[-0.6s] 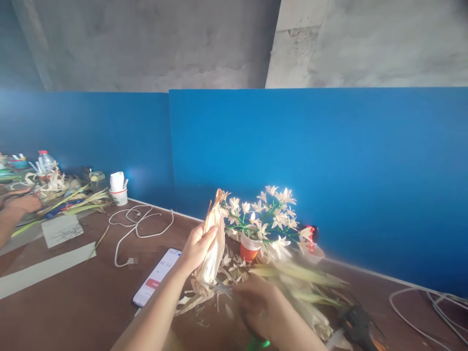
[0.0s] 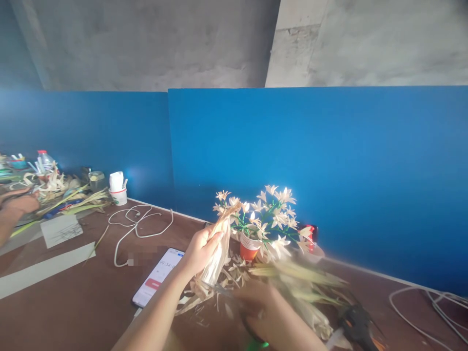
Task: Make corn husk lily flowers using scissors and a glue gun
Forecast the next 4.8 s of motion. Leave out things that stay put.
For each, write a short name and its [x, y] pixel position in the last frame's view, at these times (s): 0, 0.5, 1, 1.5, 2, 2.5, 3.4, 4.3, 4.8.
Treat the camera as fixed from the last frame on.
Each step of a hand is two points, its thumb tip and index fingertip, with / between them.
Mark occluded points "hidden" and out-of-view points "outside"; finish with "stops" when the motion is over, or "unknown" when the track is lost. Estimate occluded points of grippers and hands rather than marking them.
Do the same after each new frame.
pale dried corn husk: [217, 250] [219, 251] [216, 256] [222, 250] [225, 251] [227, 253] [235, 253] [228, 258] [219, 256]
dark-handled scissors: [226, 292] [230, 290] [228, 295] [231, 290] [227, 293] [227, 289] [226, 289] [219, 300] [217, 299]
left hand: [224, 232]/[229, 224] [224, 235]/[229, 234] [221, 247]/[219, 251] [216, 270]/[215, 260] unknown
right hand: [250, 321]/[232, 314] [253, 312]/[235, 310] [260, 316]/[235, 309] [255, 308]/[237, 307] [251, 311]/[234, 312] [242, 305]/[226, 293] [247, 312]/[227, 296] [228, 316]/[215, 306] [231, 318]/[219, 322]

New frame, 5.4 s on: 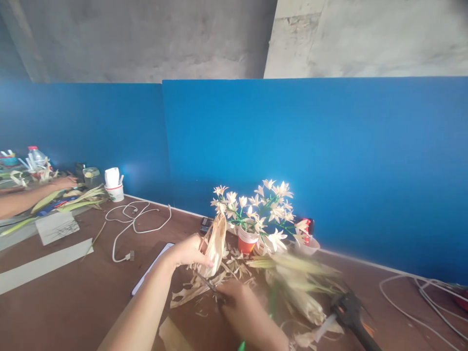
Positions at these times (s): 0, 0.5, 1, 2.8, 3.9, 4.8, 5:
pale dried corn husk: [214, 246] [179, 200] [170, 199] [194, 239] [213, 241] [200, 242] [221, 253]
dark-handled scissors: [215, 291] [215, 292] [215, 287] [235, 273] hidden hidden [246, 278]
ragged corn husk offcut: [190, 293] [190, 293] [192, 299] [178, 299] stops
left hand: [212, 266]/[204, 261] [200, 218]/[199, 219] [199, 218]/[195, 218] [205, 245]/[206, 244] [231, 254]/[230, 252] [217, 255]/[214, 253] [228, 271]/[231, 263]
right hand: [227, 308]/[215, 309] [228, 307]/[219, 303] [229, 308]/[219, 290] [235, 265]/[235, 278] outside [240, 310]/[241, 309] [243, 283]/[244, 287]

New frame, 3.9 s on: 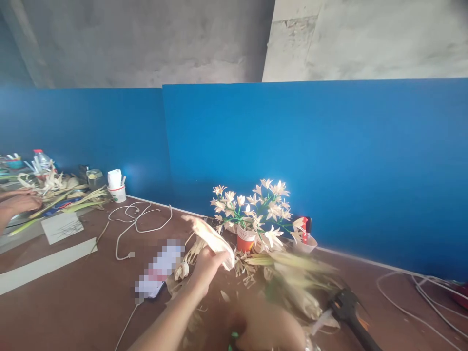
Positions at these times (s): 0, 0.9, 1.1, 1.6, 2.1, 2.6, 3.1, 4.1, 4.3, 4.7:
pale dried corn husk: [212, 239] [199, 240] [219, 251] [230, 256] [224, 259] [220, 251] [208, 248] [206, 246] [205, 247] [208, 252]
dark-handled scissors: hidden hidden [244, 274] [251, 271] [247, 275] [272, 256] [252, 264] [246, 268] [238, 280] [237, 282]
left hand: [229, 251]/[229, 249] [216, 252]/[213, 250] [227, 267]/[229, 259] [241, 274]/[243, 268] [242, 274]/[240, 270] [233, 261]/[231, 258] [229, 256]/[226, 258] [225, 252]/[222, 255] [223, 251]/[220, 253] [227, 254]/[225, 261]
right hand: [243, 347]/[227, 346] [238, 302]/[239, 303] [240, 278]/[242, 283] [243, 274]/[247, 281] [234, 286]/[242, 282] [262, 258]/[260, 256] [244, 270]/[245, 271] [239, 278]/[237, 277] [232, 302]/[229, 296] [230, 297]/[228, 299]

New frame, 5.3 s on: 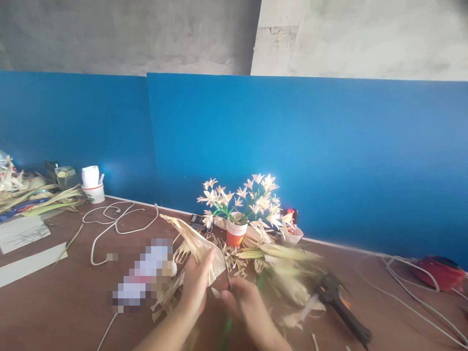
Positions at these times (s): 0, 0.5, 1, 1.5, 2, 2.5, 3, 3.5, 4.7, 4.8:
pale dried corn husk: [200, 248] [202, 245] [213, 246] [234, 251] [234, 252] [231, 250] [230, 251] stops
dark-handled scissors: [228, 278] [230, 281] [245, 285] [259, 286] [260, 295] [259, 294] [257, 301] [257, 301] [261, 298] [261, 298]
left hand: [216, 248]/[215, 250] [214, 246]/[214, 252] [226, 251]/[220, 266] [245, 255]/[241, 268] [244, 257]/[243, 259] [240, 256]/[241, 263] [239, 253]/[239, 257] [239, 254]/[239, 260] [240, 255]/[240, 250] [241, 256]/[240, 252]
right hand: [222, 289]/[224, 299] [222, 289]/[228, 304] [241, 304]/[245, 313] [255, 304]/[256, 311] [257, 312]/[262, 327] [263, 326]/[264, 332] [261, 333]/[259, 334] [263, 333]/[265, 337] [263, 321]/[266, 331] [262, 321]/[265, 330]

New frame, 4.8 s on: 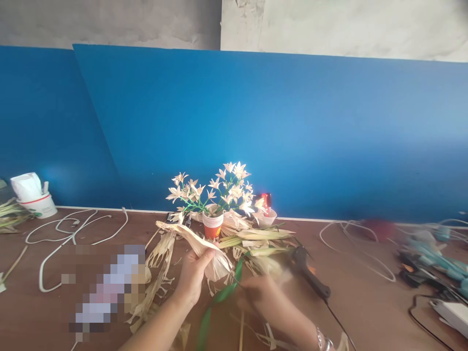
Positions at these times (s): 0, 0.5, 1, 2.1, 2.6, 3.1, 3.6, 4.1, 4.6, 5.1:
pale dried corn husk: [202, 247] [199, 248] [203, 254] [202, 248] [202, 248] [206, 249] [207, 250] [195, 248] [200, 254] [200, 256]
left hand: [216, 248]/[217, 243] [216, 249]/[216, 241] [221, 253]/[220, 247] [215, 247]/[212, 245] [214, 247]/[213, 246] [219, 252]/[216, 249] [220, 253]/[216, 251] [211, 247]/[209, 254] [217, 252]/[217, 265] [217, 251]/[218, 261]
right hand: [240, 303]/[244, 310] [241, 300]/[243, 305] [242, 298]/[243, 302] [240, 308]/[244, 312] [247, 304]/[248, 306] [245, 306]/[248, 311] [249, 311]/[256, 318] [246, 311]/[247, 312] [242, 304]/[249, 314] [241, 301]/[243, 311]

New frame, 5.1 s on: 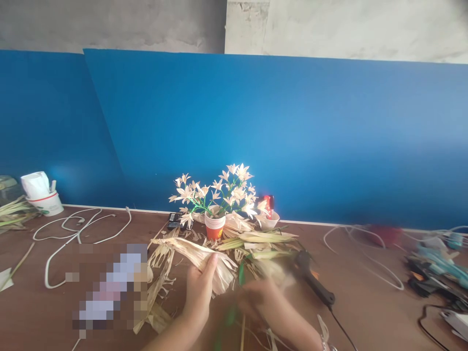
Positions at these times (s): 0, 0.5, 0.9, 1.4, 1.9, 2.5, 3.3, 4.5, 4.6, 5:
pale dried corn husk: [202, 257] [199, 253] [196, 245] [195, 237] [196, 236] [179, 225] [174, 223] [221, 263] [219, 261] [212, 265]
dark-handled scissors: [239, 288] [239, 287] [240, 279] [246, 285] [244, 287] hidden hidden [247, 294] [246, 292] [252, 287]
left hand: [219, 253]/[220, 263] [217, 251]/[217, 255] [214, 246]/[212, 249] [201, 248]/[195, 253] [201, 245]/[197, 250] [197, 233]/[197, 239] [192, 228]/[191, 231] [230, 264]/[228, 274] [227, 261]/[226, 273] [224, 269]/[222, 261]
right hand: [242, 304]/[244, 315] [241, 306]/[245, 315] [251, 300]/[248, 288] [261, 304]/[254, 292] [248, 290]/[249, 295] [215, 274]/[219, 281] [224, 302]/[213, 292] [263, 308]/[257, 306] [266, 314]/[256, 305] [275, 304]/[258, 284]

